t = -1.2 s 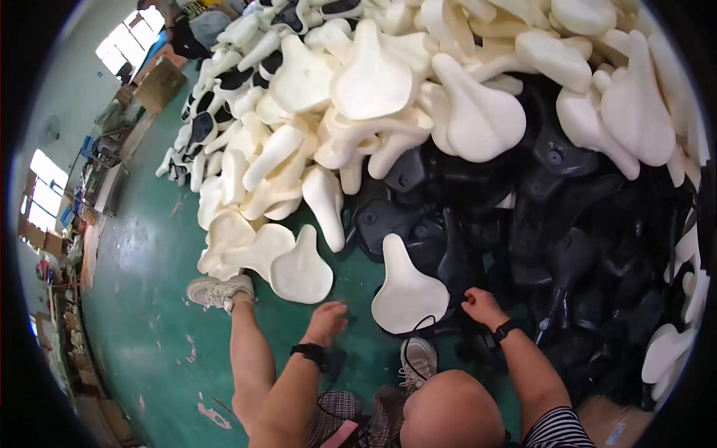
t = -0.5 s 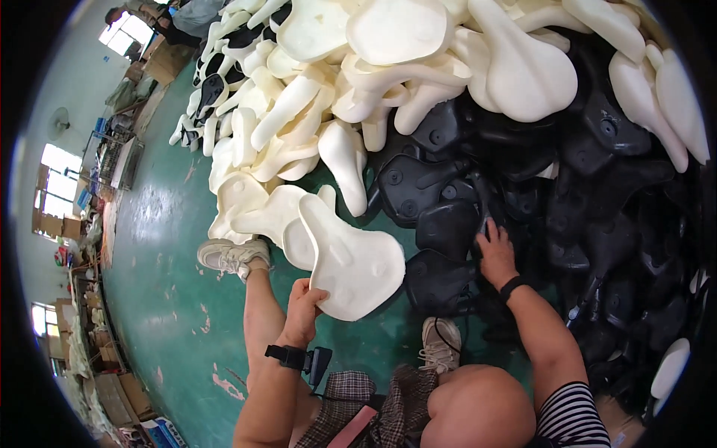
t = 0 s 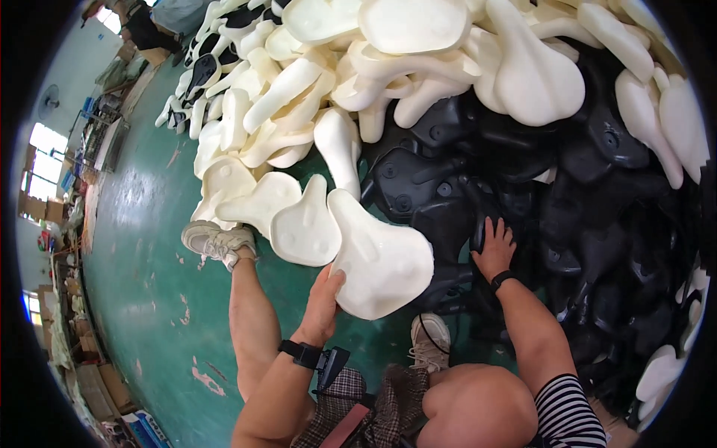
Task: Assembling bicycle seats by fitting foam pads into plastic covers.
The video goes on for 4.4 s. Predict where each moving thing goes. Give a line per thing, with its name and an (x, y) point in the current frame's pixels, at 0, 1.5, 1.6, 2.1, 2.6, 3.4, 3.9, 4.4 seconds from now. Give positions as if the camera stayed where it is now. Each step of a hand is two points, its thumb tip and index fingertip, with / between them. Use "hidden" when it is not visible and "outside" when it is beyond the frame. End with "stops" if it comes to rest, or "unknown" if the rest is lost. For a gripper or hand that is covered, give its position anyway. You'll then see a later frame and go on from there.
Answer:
white foam saddle pad: (379, 261) (369, 250) (376, 254) (363, 288) (369, 283) (354, 328) stops
black plastic saddle shell: (484, 221) (368, 252) (377, 256) (364, 289) (372, 283) (345, 314) stops
white foam saddle pad: (305, 230) (305, 230) (305, 230) (305, 230) (305, 230) (325, 241) (352, 247) (363, 239)
black plastic saddle shell: (446, 287) hidden hidden hidden hidden (424, 274) (408, 251) (381, 245)
left hand: (339, 272)/(345, 261) (340, 258)/(355, 248) (348, 255)/(353, 246) (350, 229)/(342, 213) (352, 274)/(361, 269) (295, 242)/(289, 242) (322, 266)/(320, 255) (340, 259)/(344, 243)
right hand: (476, 253)/(490, 218) (429, 241)/(433, 228) (437, 247)/(438, 235) (438, 274)/(442, 252) (423, 265)/(425, 249) (444, 289)/(449, 296) (446, 243)/(446, 232) (418, 233)/(422, 228)

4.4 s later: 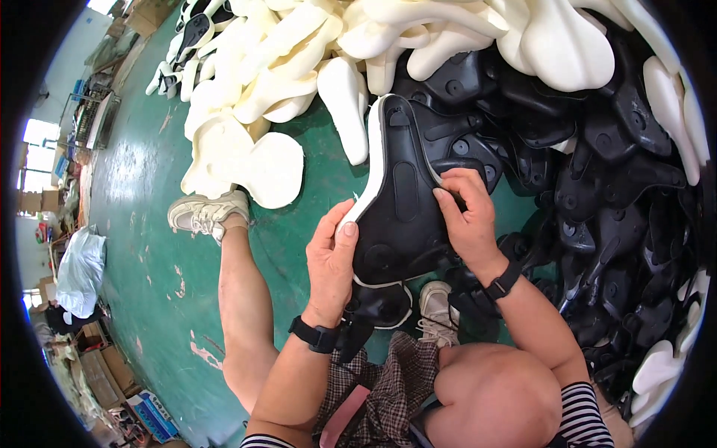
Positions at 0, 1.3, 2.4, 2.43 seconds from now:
white foam saddle pad: (381, 199) (356, 201) (379, 253) (378, 253)
black plastic saddle shell: (401, 207) (362, 200) (390, 251) (388, 251)
left hand: (349, 223)/(353, 205) (300, 213)/(325, 207) (314, 197)/(306, 191) (312, 199)/(306, 193)
right hand: (439, 195)/(445, 190) (411, 229)/(421, 218) (447, 247)/(436, 223) (441, 247)/(432, 221)

